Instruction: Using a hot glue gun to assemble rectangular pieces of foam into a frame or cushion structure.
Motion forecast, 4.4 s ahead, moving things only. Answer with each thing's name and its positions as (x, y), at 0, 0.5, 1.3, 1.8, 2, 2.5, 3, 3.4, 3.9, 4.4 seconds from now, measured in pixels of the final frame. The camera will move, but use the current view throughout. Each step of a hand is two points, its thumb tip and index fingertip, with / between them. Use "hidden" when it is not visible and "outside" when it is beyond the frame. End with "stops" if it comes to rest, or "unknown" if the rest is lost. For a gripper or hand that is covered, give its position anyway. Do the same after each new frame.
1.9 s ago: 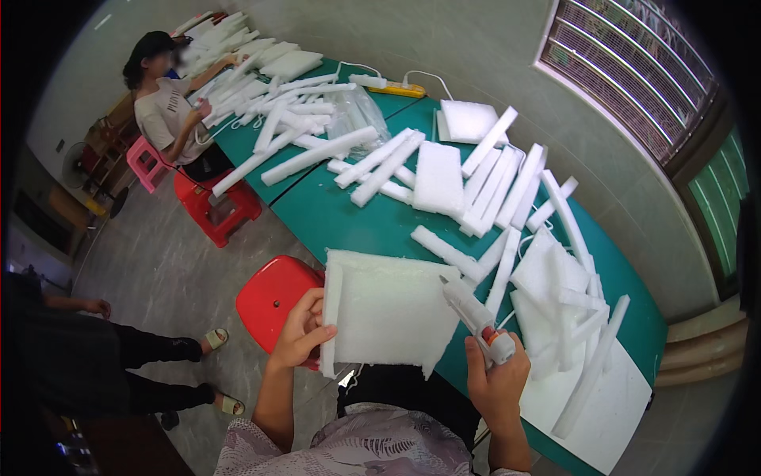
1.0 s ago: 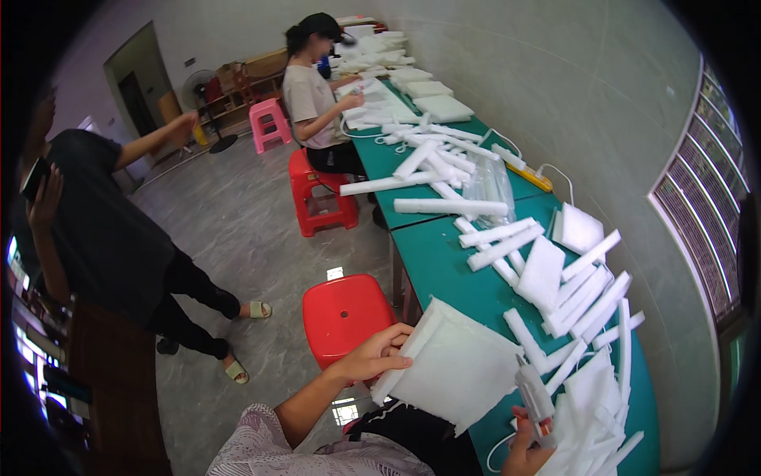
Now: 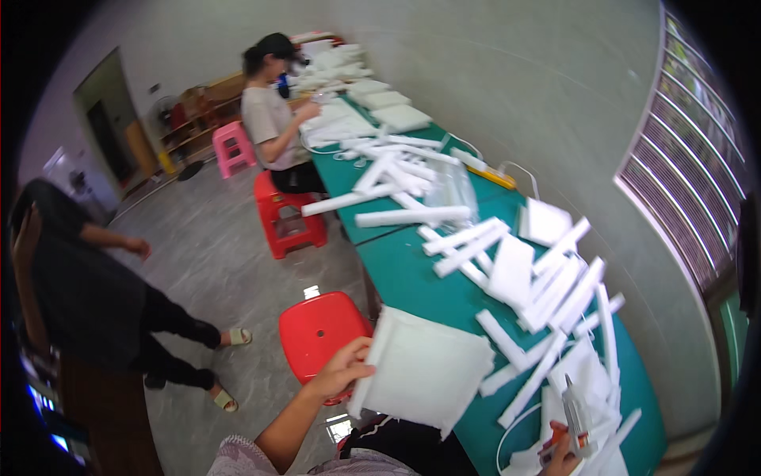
white foam tray with raised edges: (424, 369) (411, 364) (385, 343) (402, 350) (411, 354) (417, 368) (416, 377) (420, 374) (410, 373) (401, 366)
white hot glue gun with orange trigger: (573, 422) (572, 433) (563, 404) (557, 408) stops
short white foam strip: (502, 338) (502, 338) (502, 338) (502, 338) (497, 336) (447, 322) (433, 333) (436, 331) (427, 333) (418, 329)
left hand: (374, 369)/(381, 347) (360, 362)/(368, 344) (334, 340)/(341, 315) (349, 348)/(355, 324) (356, 354)/(364, 329) (363, 361)/(377, 337) (365, 361)/(381, 341) (370, 359)/(383, 341) (367, 362)/(379, 343) (348, 361)/(360, 339)
right hand: (566, 431)/(558, 422) (565, 426)/(580, 427) (556, 429)/(572, 413) (517, 371)/(527, 345) (507, 360)/(512, 343) (491, 337)/(479, 320) (473, 346)/(465, 335) (474, 344)/(465, 331) (465, 341)/(457, 331) (454, 348)/(440, 324)

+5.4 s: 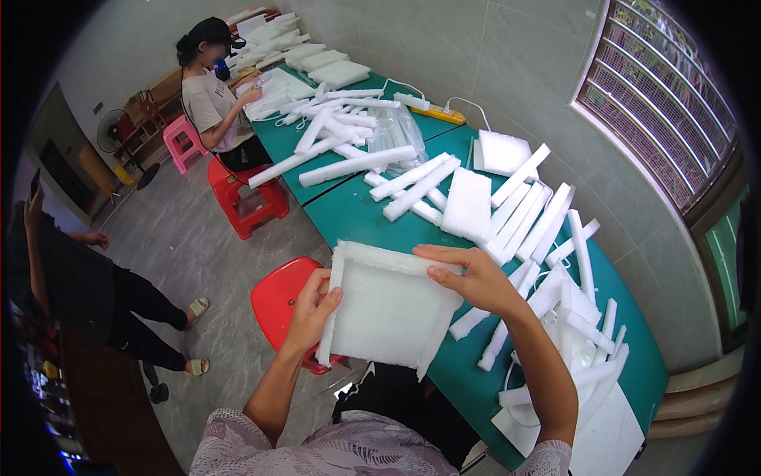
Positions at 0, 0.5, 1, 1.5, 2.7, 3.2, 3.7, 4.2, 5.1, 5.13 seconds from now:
white foam tray with raised edges: (388, 307) (387, 310) (385, 314) (389, 311) (391, 313) (386, 315) (391, 317) (375, 315) (402, 327) (404, 326)
short white foam strip: (396, 259) (395, 264) (393, 266) (400, 260) (403, 267) (393, 291) (391, 303) (372, 305) (406, 307) (408, 306)
left hand: (340, 289)/(342, 276) (337, 288)/(343, 278) (336, 288)/(341, 278) (335, 286)/(340, 274) (338, 289)/(345, 271) (342, 286)/(349, 259) (342, 294)/(347, 261) (323, 295)/(327, 253) (362, 297)/(364, 264) (366, 296)/(367, 263)
right hand: (429, 271)/(418, 253) (428, 275)/(417, 252) (427, 274)/(415, 255) (450, 285)/(445, 248) (446, 292)/(444, 263) (441, 322)/(442, 287) (433, 334)/(432, 301) (415, 332)/(419, 298) (446, 340)/(449, 308) (448, 339)/(453, 305)

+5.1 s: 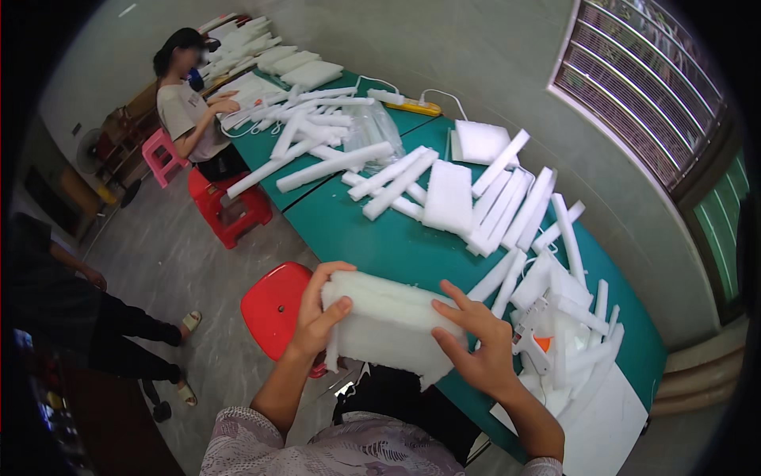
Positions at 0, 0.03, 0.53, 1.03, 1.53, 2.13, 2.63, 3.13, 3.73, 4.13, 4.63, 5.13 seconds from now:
white foam tray with raised edges: (390, 326) (393, 326) (411, 333) (473, 323) (493, 305) (498, 280) (497, 282) (501, 292) (425, 256) (419, 249) (421, 262) (437, 284)
white hot glue gun with orange trigger: (530, 342) (530, 342) (530, 342) (530, 342) (530, 342) (530, 342) (530, 342) (530, 342) (530, 342) (532, 325) (589, 340) (571, 333)
short white foam strip: (392, 306) (395, 305) (427, 306) (527, 294) (553, 286) (555, 281) (556, 293) (556, 306) (469, 299) (447, 291) (436, 293) (441, 304)
short white foam strip: hidden hidden hidden hidden hidden (399, 240) (429, 261) (402, 231) (405, 235) (407, 237) stops
left hand: (347, 300)/(346, 266) (351, 299)/(350, 265) (378, 289)/(388, 248) (320, 142)/(305, 134) (270, 136)/(264, 118) (408, 250)/(391, 203) (444, 271)/(431, 228) (408, 245)/(396, 206) (385, 296)/(373, 264) (385, 312)/(372, 273) (384, 322)/(379, 283) (392, 337)/(383, 288)
right hand: (436, 335)/(436, 303) (438, 335)/(440, 300) (466, 333)/(469, 284) (552, 309)/(539, 289) (567, 309)/(558, 290) (561, 315)/(557, 299) (557, 329)/(556, 312) (558, 341)/(545, 320) (470, 348)/(486, 322) (539, 352)/(545, 333) (572, 365)/(570, 338) (557, 354)/(550, 338)

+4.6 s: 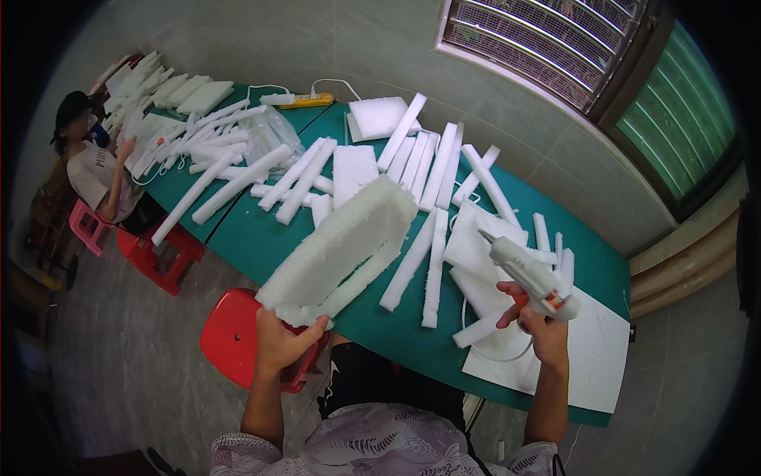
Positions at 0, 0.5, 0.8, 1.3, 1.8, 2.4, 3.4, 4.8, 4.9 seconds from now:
white foam tray with raised edges: (339, 252) (362, 268) (367, 267) (379, 257) (383, 260) (382, 259) (185, 281) (312, 280) (326, 277)
white hot glue gun with orange trigger: (531, 278) (507, 277) (511, 274) (469, 334) (426, 334) (436, 332) (431, 277) (431, 292) (431, 292)
short white foam strip: (363, 277) (372, 286) (376, 285) (381, 280) (380, 284) (380, 281) (234, 296) (318, 310) (328, 308)
short white foam strip: (322, 212) (322, 212) (322, 212) (322, 212) (322, 212) (322, 212) (322, 212) (282, 255) (280, 267)
left hand: (323, 321)/(306, 284) (336, 333)/(311, 288) (340, 335)/(318, 290) (350, 326)/(324, 278) (354, 326)/(328, 275) (354, 324)/(328, 275) (182, 338)/(157, 319) (276, 323)/(261, 269) (288, 322)/(276, 265)
right hand: (522, 308)/(512, 282) (500, 302)/(488, 288) (502, 298)/(493, 285) (462, 354)/(457, 340) (428, 363)/(420, 346) (436, 361)/(433, 346) (451, 298)/(453, 272) (377, 249)/(327, 227) (371, 251)/(319, 237)

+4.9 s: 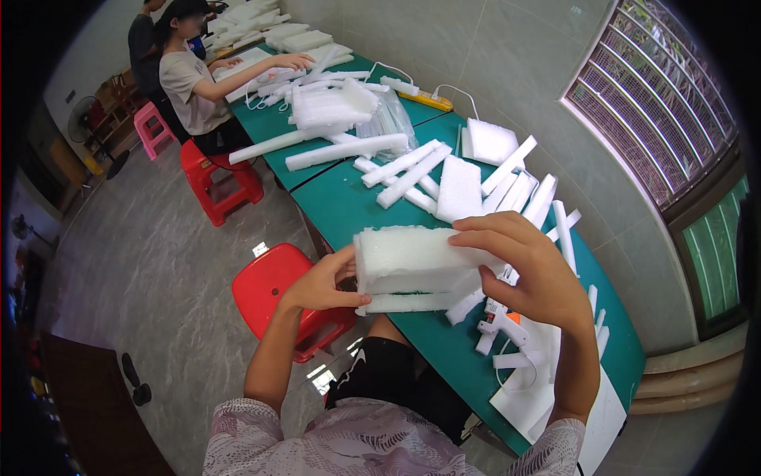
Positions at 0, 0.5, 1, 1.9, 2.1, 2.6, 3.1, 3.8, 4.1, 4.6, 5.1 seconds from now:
white foam tray with raised edges: (419, 274) (423, 278) (428, 274) (428, 270) (427, 271) (427, 271) (427, 270) (425, 263) (429, 265) (437, 303) (441, 306)
short white foam strip: (409, 302) (420, 304) (422, 303) (423, 303) (423, 303) (420, 302) (419, 303) (418, 314) (426, 332) (420, 361) (425, 370)
short white foam strip: (428, 253) (435, 259) (435, 249) (433, 243) (432, 243) (434, 245) (434, 244) (433, 220) (437, 199) (454, 245) (462, 243)
left hand: (365, 301)/(373, 243) (373, 308)/(385, 241) (383, 289)/(389, 226) (371, 271)/(383, 234) (373, 271)/(385, 233) (374, 274)/(384, 231) (374, 270)/(384, 231) (371, 244)/(375, 192) (374, 221)/(374, 180) (393, 255)/(402, 220) (401, 252)/(403, 202)
right hand: (493, 269)/(461, 240) (483, 279)/(459, 254) (471, 270)/(460, 243) (481, 275)/(486, 237) (482, 276)/(487, 240) (486, 276)/(489, 241) (484, 276)/(488, 241) (484, 274)/(509, 210) (500, 279)/(507, 225) (493, 290)/(498, 247) (515, 313)/(522, 253)

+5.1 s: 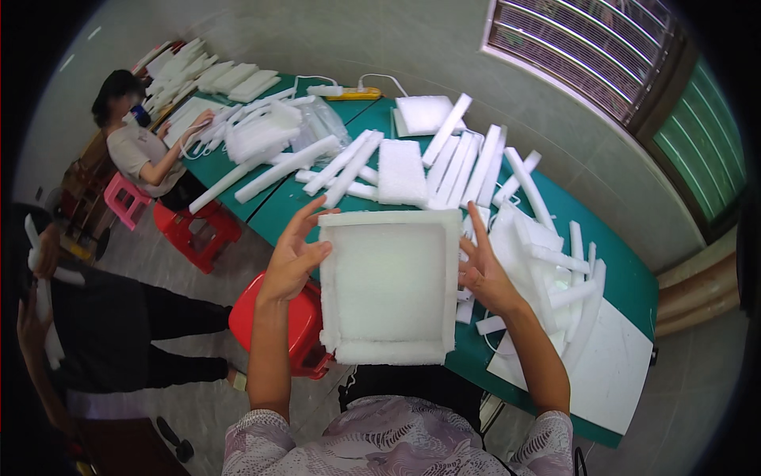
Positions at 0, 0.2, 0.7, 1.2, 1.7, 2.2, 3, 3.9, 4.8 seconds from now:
white foam tray with raised edges: (389, 287) (396, 283) (610, 424) outside hidden hidden hidden hidden hidden
short white foam strip: (390, 353) (398, 354) (545, 431) hidden hidden hidden hidden hidden hidden
short white foam strip: (390, 219) (398, 213) (667, 414) hidden hidden hidden hidden hidden hidden
white foam panel with two edge strips: (263, 132) (263, 132) (263, 132) (263, 132) (263, 132) (263, 132) (372, 230) (568, 332) (570, 331)
left hand: (333, 246)/(328, 199) (332, 238)/(334, 197) (390, 241)/(412, 218) (422, 265)/(431, 233) (388, 253)/(389, 222) (265, 145)/(265, 151) (326, 273)/(335, 260) (340, 214)/(335, 201) (334, 177)/(331, 162)
right hand: (464, 273)/(467, 210) (450, 303)/(450, 254) outside/(594, 454) outside outside (612, 433)/(622, 439) (499, 325)/(516, 283) (581, 402)/(584, 372) (580, 394)/(587, 371)

